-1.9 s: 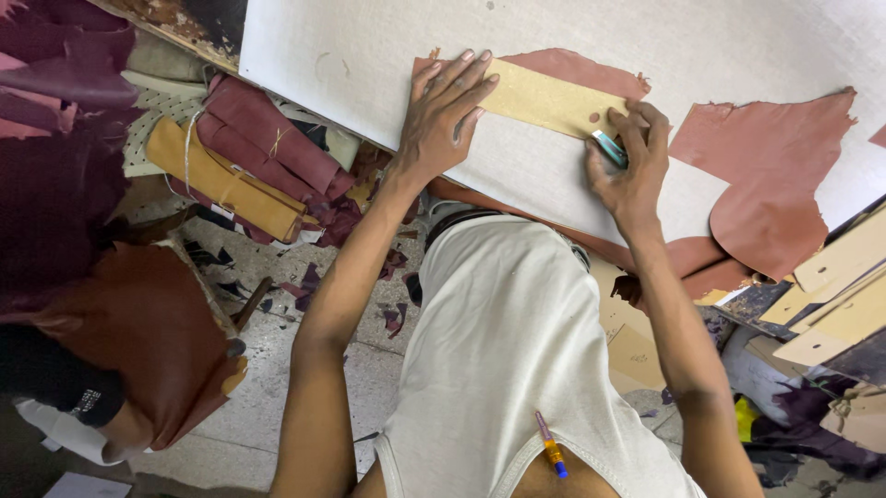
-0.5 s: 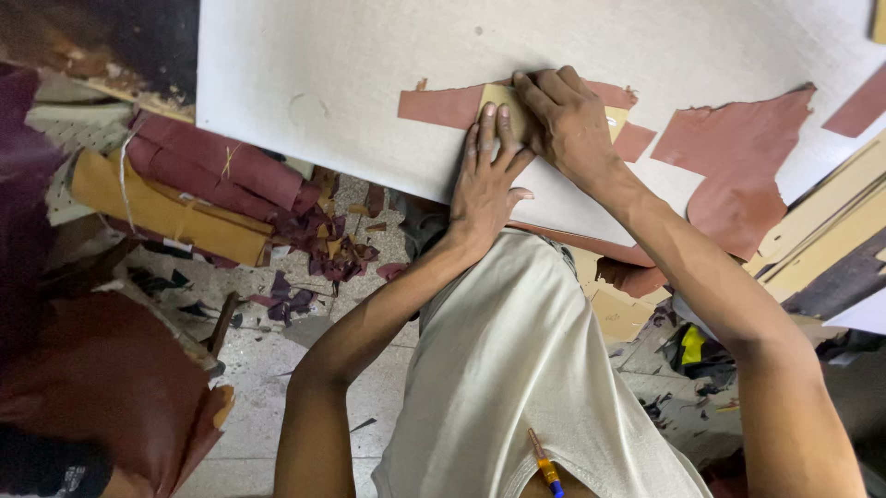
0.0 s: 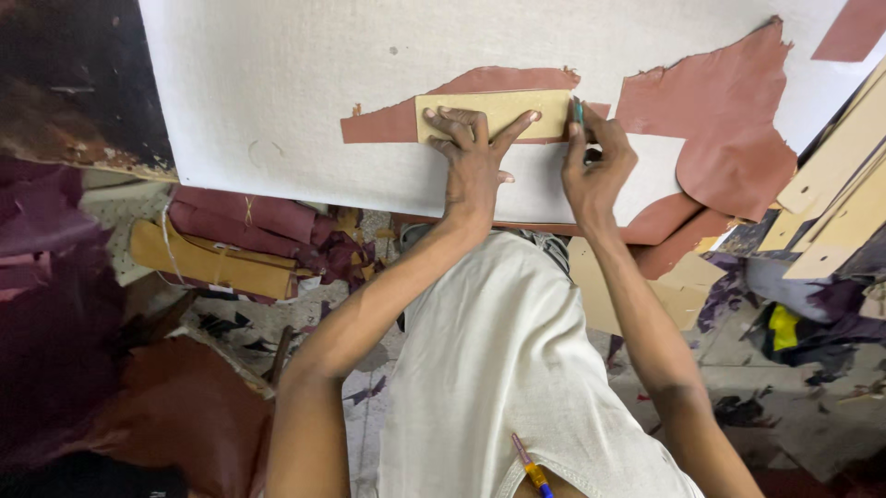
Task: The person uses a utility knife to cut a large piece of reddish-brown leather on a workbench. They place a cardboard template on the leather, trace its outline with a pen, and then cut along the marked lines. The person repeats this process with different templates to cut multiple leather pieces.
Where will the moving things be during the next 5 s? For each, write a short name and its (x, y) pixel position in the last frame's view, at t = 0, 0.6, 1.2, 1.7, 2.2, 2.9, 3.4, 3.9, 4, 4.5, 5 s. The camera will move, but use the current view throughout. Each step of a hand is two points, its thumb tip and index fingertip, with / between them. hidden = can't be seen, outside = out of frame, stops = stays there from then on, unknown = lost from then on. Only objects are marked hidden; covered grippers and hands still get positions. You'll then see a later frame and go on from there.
teal utility knife: (577, 113) (560, 148) (441, 149) (430, 147) (435, 151) (668, 147) (616, 186) (611, 186) (617, 184) (599, 130) (520, 163)
rectangular cardboard template: (498, 116) (498, 116) (498, 116) (498, 116) (498, 116) (498, 116) (560, 154) hidden hidden hidden hidden
narrow brown leather piece: (491, 80) (491, 80) (491, 80) (491, 80) (491, 80) (491, 80) (574, 126) hidden hidden hidden hidden
small square leather scrap: hidden hidden hidden hidden hidden (581, 122) (581, 122) (581, 122) (581, 122) (577, 122) (515, 173)
tapered leather scraps: hidden hidden hidden hidden hidden hidden (529, 103) (529, 103) (529, 103) (423, 139) (449, 160)
left hand: (505, 178)/(533, 107) (496, 172)/(537, 113) (538, 106)/(510, 96) (557, 94)/(536, 90) (553, 103)/(522, 103) (503, 101)/(534, 92) (538, 163)/(553, 141) outside outside (376, 136)/(375, 138) (415, 148)/(408, 138)
right hand: (579, 126)/(580, 107) (559, 154)/(559, 144) (435, 141)/(434, 118) (422, 140)/(421, 126) (463, 166)/(439, 139) (595, 160)/(574, 129) (612, 187)/(613, 175) (607, 187)/(609, 173) (613, 185)/(615, 171) (583, 141)/(601, 116) (526, 179)/(531, 149)

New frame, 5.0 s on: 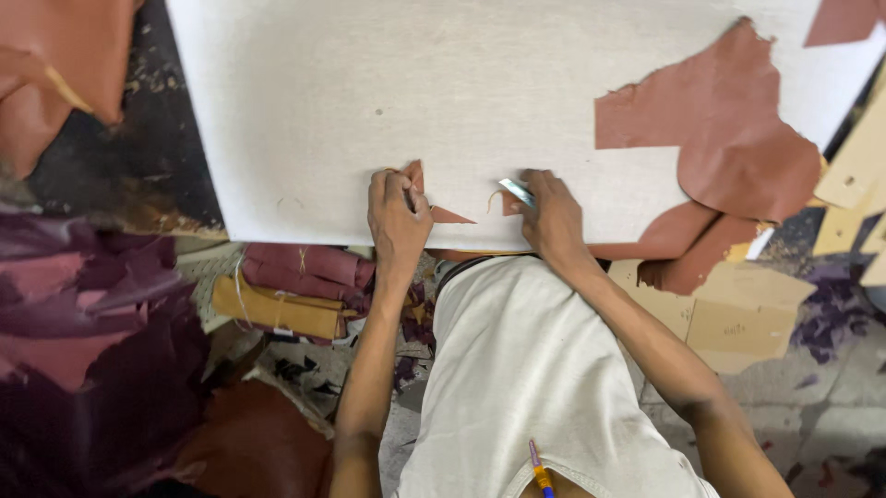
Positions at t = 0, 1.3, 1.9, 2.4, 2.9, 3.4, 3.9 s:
teal utility knife: (516, 192) (716, 249) (664, 186) (695, 132) (704, 156) (685, 164) (487, 161)
irregular brown leather remnant: (720, 131) (712, 123) (511, 148) (518, 149) (510, 152) (523, 144) (524, 151)
left hand: (415, 191)/(407, 183) outside/(654, 13) (352, 143)/(356, 162) (420, 163)/(385, 127) (581, 181)/(574, 122) (400, 161)/(364, 130) (381, 147)/(376, 161)
right hand: (526, 206)/(525, 178) (690, 244)/(724, 226) (619, 182)/(641, 163) (662, 132)/(681, 144) (696, 168)/(695, 173) (655, 162)/(668, 164) (473, 159)/(461, 123)

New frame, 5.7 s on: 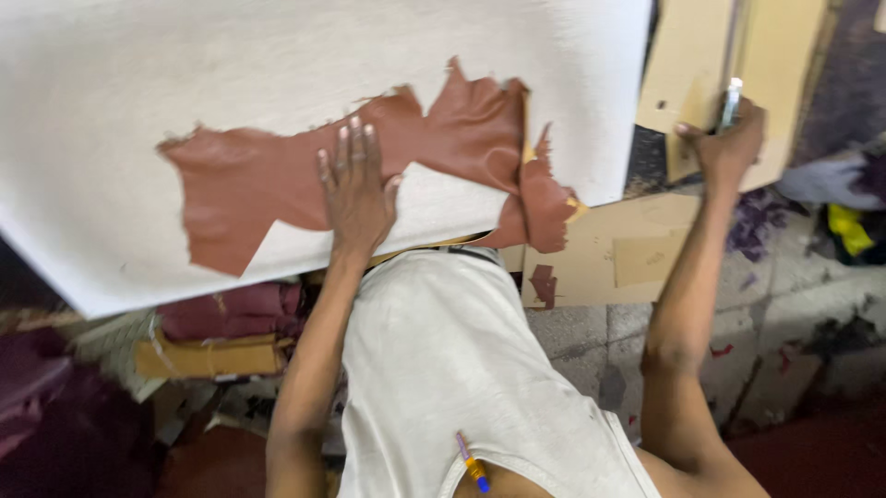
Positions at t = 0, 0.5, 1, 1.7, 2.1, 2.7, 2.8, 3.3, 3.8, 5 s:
teal utility knife: (730, 104) hidden hidden (558, 54) (404, 88) (463, 138) (470, 142) (473, 136) (410, 82) (221, 129)
curved labeled cardboard template: hidden hidden hidden (448, 62) (350, 151) (338, 162) (336, 163) (336, 165) (331, 163) (322, 153)
left hand: (402, 175)/(367, 127) (425, 165)/(400, 114) (264, 170)/(204, 143) (251, 208)/(213, 180) (261, 206)/(222, 182) (252, 216)/(249, 206) (250, 217)/(251, 209) (244, 220)/(244, 212) (326, 207)/(283, 185) (346, 190)/(288, 166)

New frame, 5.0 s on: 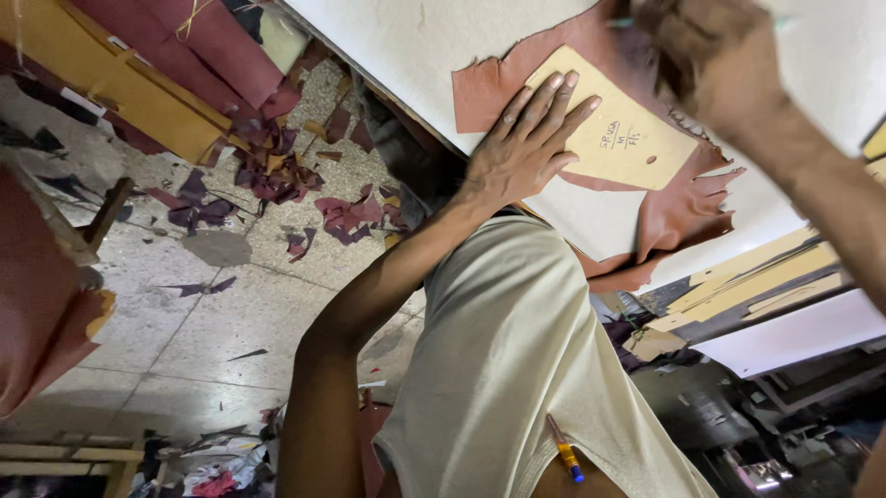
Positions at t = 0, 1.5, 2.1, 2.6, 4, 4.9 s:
teal utility knife: (623, 22) (715, 117) hidden hidden (620, 200) (660, 167)
left hand: (578, 158)/(590, 102) (549, 80)/(596, 62) (548, 74)/(596, 91) (566, 102)/(605, 115) (574, 127)/(629, 114) (547, 154)/(630, 128)
right hand: (650, 56)/(630, 14) (682, 138)/(686, 126) (550, 115)/(538, 76) (564, 137)/(564, 101) (561, 200)/(557, 175) (657, 170)/(670, 156)

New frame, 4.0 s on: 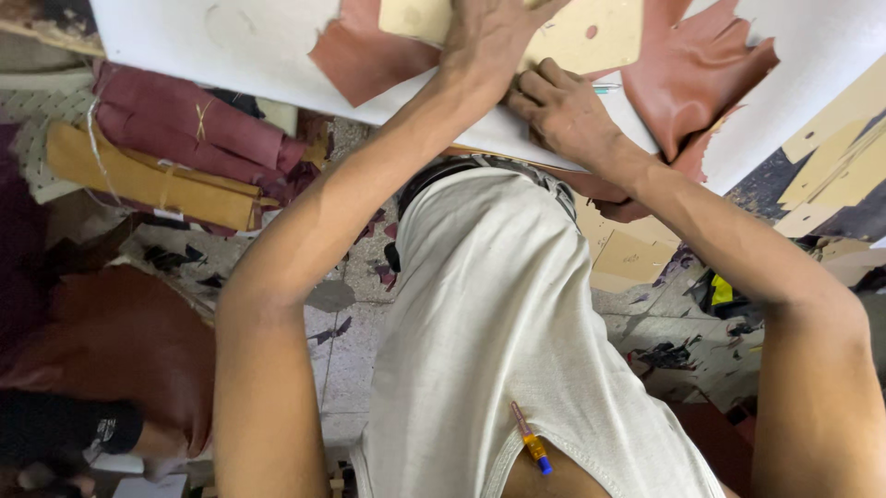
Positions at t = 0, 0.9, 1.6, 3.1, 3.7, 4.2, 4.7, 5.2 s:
teal utility knife: (604, 87) (629, 23) (642, 108) (865, 193) (673, 28) outside (706, 118) (830, 236)
irregular brown leather remnant: (678, 76) (678, 76) (678, 76) (678, 76) (673, 92) (682, 92) (681, 83) (775, 155)
ragged leather offcut: hidden hidden hidden (502, 31) (539, 59) (539, 52) hidden hidden
left hand: (514, 35)/outside (487, 78)/outside (489, 83)/outside (503, 98)/(501, 53) (508, 98)/(515, 90) (445, 99)/(451, 89) (379, 190)/(375, 181) (695, 244)/(740, 189)
right hand: (538, 120)/(516, 95) (628, 29)/(636, 4) (640, 108)/(646, 97) (858, 181)/(859, 178) (622, 89)/(593, 75) outside (673, 126)/(698, 127) (820, 195)/(827, 198)

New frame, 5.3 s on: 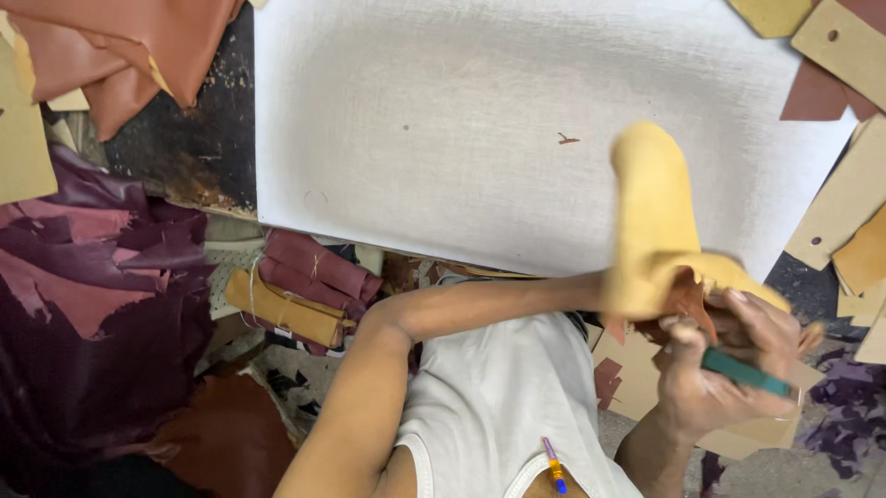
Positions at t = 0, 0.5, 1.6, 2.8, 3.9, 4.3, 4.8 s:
teal utility knife: (748, 373) (644, 263) (745, 276) hidden hidden (849, 233) (849, 233)
large reddish-brown leather hide: (118, 48) (442, 154) (436, 161) (530, 143) (443, 183) (464, 177) (524, 187)
left hand: (672, 308)/(719, 264) (183, 191)/(193, 178) (272, 92)/(271, 107) (288, 172)/(252, 162) (239, 241)/(240, 250) (293, 187)/(278, 185) (270, 215)/(262, 220)
right hand: (698, 309)/(727, 304) (611, 256)/(643, 237) (718, 258)/(722, 269) (801, 214)/(827, 222) (803, 310)/(815, 297) (776, 271)/(821, 269) (773, 290)/(783, 302)

